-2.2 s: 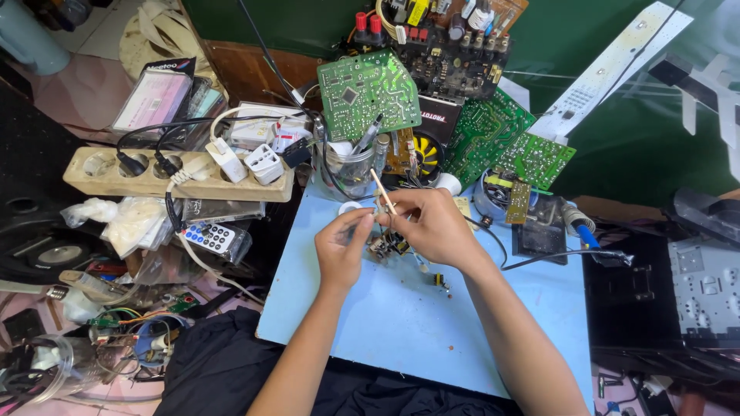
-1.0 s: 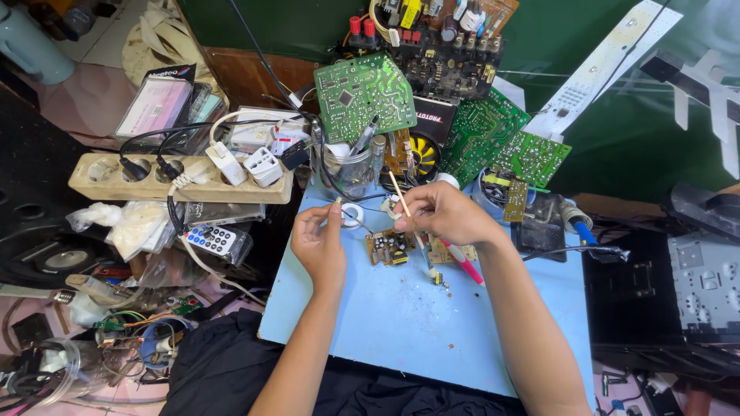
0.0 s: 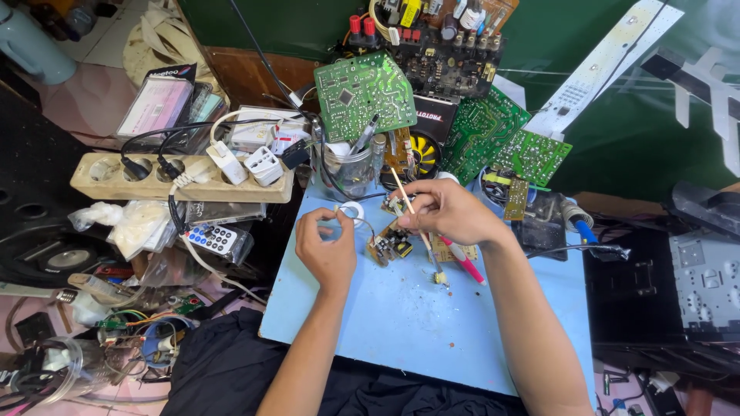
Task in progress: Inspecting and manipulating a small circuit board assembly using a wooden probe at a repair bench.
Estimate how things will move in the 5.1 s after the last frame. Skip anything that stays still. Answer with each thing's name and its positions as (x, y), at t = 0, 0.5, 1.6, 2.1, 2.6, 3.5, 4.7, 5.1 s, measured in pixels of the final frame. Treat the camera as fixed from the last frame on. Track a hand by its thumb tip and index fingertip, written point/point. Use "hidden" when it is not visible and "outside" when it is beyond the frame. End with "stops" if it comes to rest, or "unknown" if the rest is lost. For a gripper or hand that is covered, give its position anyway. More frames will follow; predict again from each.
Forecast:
thin wooden-handled brush probe: (415, 220) (408, 209) (410, 200) (403, 204) (394, 216) (408, 202) stops
small brown circuit board with wires: (391, 244) (392, 238) (392, 249) (397, 263) (401, 273) (394, 259) (392, 248) (391, 248)
left hand: (337, 213)/(333, 219) (402, 231)/(382, 211) (388, 228)/(395, 232) (398, 248)/(403, 242) (403, 265)/(406, 255) (399, 242)/(398, 245) (397, 233)/(395, 236) (393, 232)/(393, 231)
right hand: (399, 227)/(392, 198) (395, 207)/(397, 178) (391, 197)/(392, 169) (387, 209)/(384, 177) (380, 224)/(373, 192) (390, 205)/(387, 175) (386, 201)/(384, 177) (387, 203)/(383, 183)

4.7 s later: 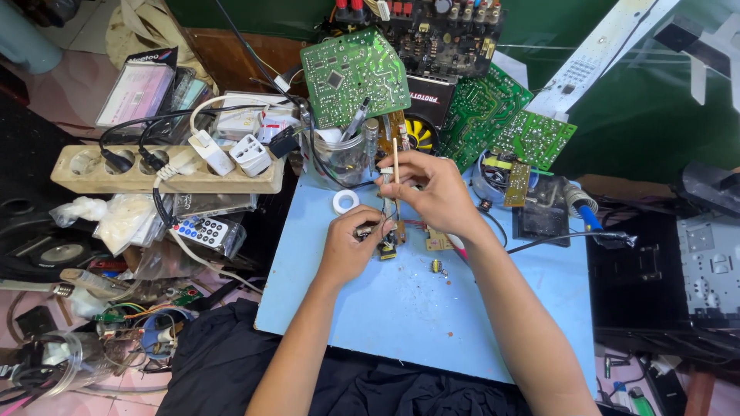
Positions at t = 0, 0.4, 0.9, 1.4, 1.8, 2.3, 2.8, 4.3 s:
thin wooden-handled brush probe: (397, 185) (397, 188) (391, 206) (396, 211) (401, 196) (417, 182) (412, 183) (397, 207)
left hand: (392, 222)/(390, 226) (388, 221)/(388, 220) (379, 223)/(384, 222) (377, 217)/(380, 212) (379, 219)/(380, 213) (388, 224)/(388, 212) (388, 225)/(396, 215) (380, 221)/(387, 215)
right hand: (379, 190)/(377, 165) (379, 192)/(376, 171) (381, 212)/(369, 198) (383, 223)/(374, 210) (387, 208)/(381, 191) (406, 189)/(402, 171) (401, 184)/(399, 168) (384, 211)/(374, 197)

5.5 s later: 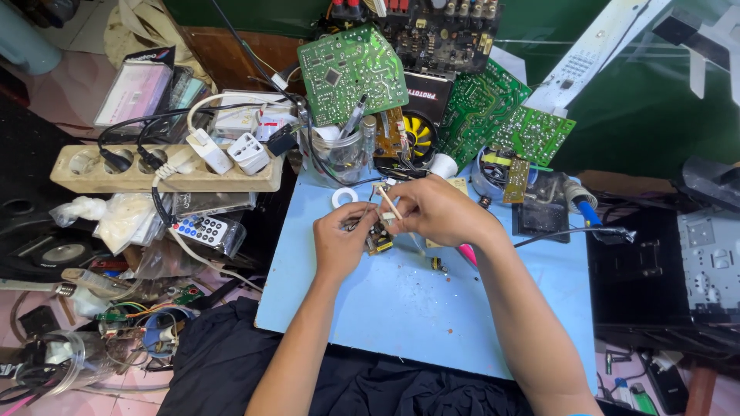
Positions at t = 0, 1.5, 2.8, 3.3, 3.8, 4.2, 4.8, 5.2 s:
thin wooden-handled brush probe: (397, 214) (398, 184) (404, 186) (403, 183) (407, 190) (412, 205) (407, 184) (398, 180)
left hand: (372, 214)/(375, 206) (379, 215)/(380, 204) (340, 200)/(355, 188) (333, 199)/(332, 200) (329, 193)/(326, 201) (334, 195)/(321, 203) (365, 206)/(345, 189) (378, 213)/(371, 199)
right hand: (392, 232)/(384, 218) (382, 187)/(385, 158) (389, 190)/(385, 170) (390, 192)/(386, 175) (397, 198)/(392, 191) (398, 216)/(390, 208) (396, 188)/(396, 177) (386, 184)/(383, 174)

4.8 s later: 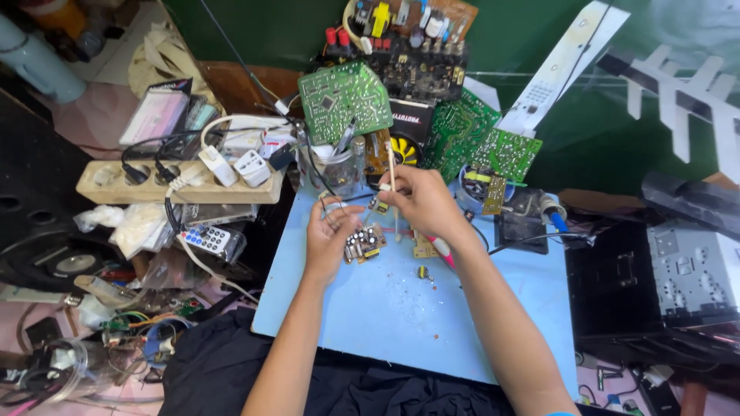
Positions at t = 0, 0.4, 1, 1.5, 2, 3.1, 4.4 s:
small brown circuit board with wires: (364, 243) (368, 238) (378, 247) (374, 264) (370, 269) (371, 254) (371, 247)
left hand: (357, 216)/(339, 201) (369, 222)/(363, 210) (382, 229)/(383, 217) (375, 232)/(388, 231) (381, 241)/(387, 240) (380, 236)/(380, 227) (382, 233)/(377, 223)
right hand: (383, 198)/(384, 187) (374, 194)/(371, 185) (377, 189)/(375, 182) (373, 194)/(372, 184) (372, 199)/(369, 189) (372, 190)/(370, 180) (376, 191)/(374, 183)

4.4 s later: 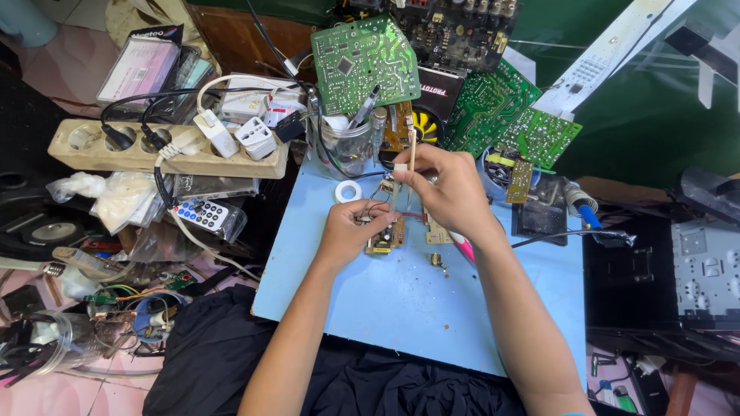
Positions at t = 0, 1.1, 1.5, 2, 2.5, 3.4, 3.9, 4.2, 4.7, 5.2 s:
thin wooden-handled brush probe: (412, 171) (408, 195) (413, 187) (421, 167) (430, 166) (409, 191) stops
left hand: (396, 219)/(390, 207) (389, 214)/(386, 203) (390, 212)/(387, 200) (377, 196)/(392, 201) (386, 209)/(384, 201) (380, 207)/(375, 199) (380, 208)/(377, 201) stops
right hand: (396, 175)/(394, 164) (395, 205)/(389, 196) (398, 192)/(394, 182) (408, 164)/(403, 150) (424, 150)/(414, 146) (382, 202)/(381, 199) (386, 202)/(384, 202) stops

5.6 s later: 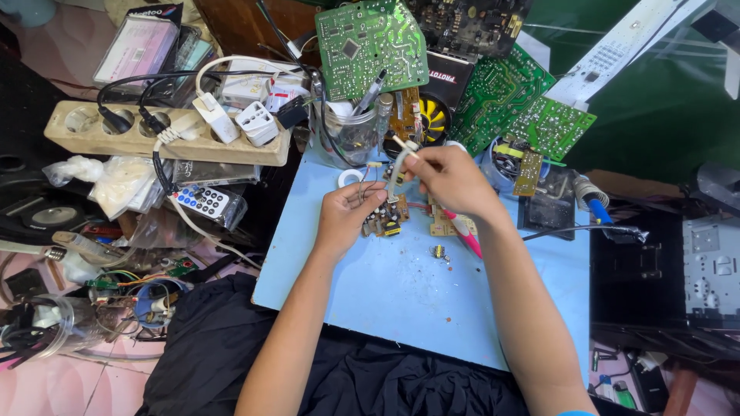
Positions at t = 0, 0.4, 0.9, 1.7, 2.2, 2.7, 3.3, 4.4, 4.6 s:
thin wooden-handled brush probe: (428, 164) (437, 174) (442, 157) (405, 180) (404, 176) (395, 185) (392, 186) (401, 174) (406, 172)
right hand: (409, 161)/(404, 181) (415, 174)/(411, 177) (434, 151)/(430, 155) (404, 165)/(393, 174) (406, 161)/(394, 173) (386, 179)/(387, 193) (384, 182)/(390, 200) (397, 164)/(395, 177) (406, 162)/(402, 173)

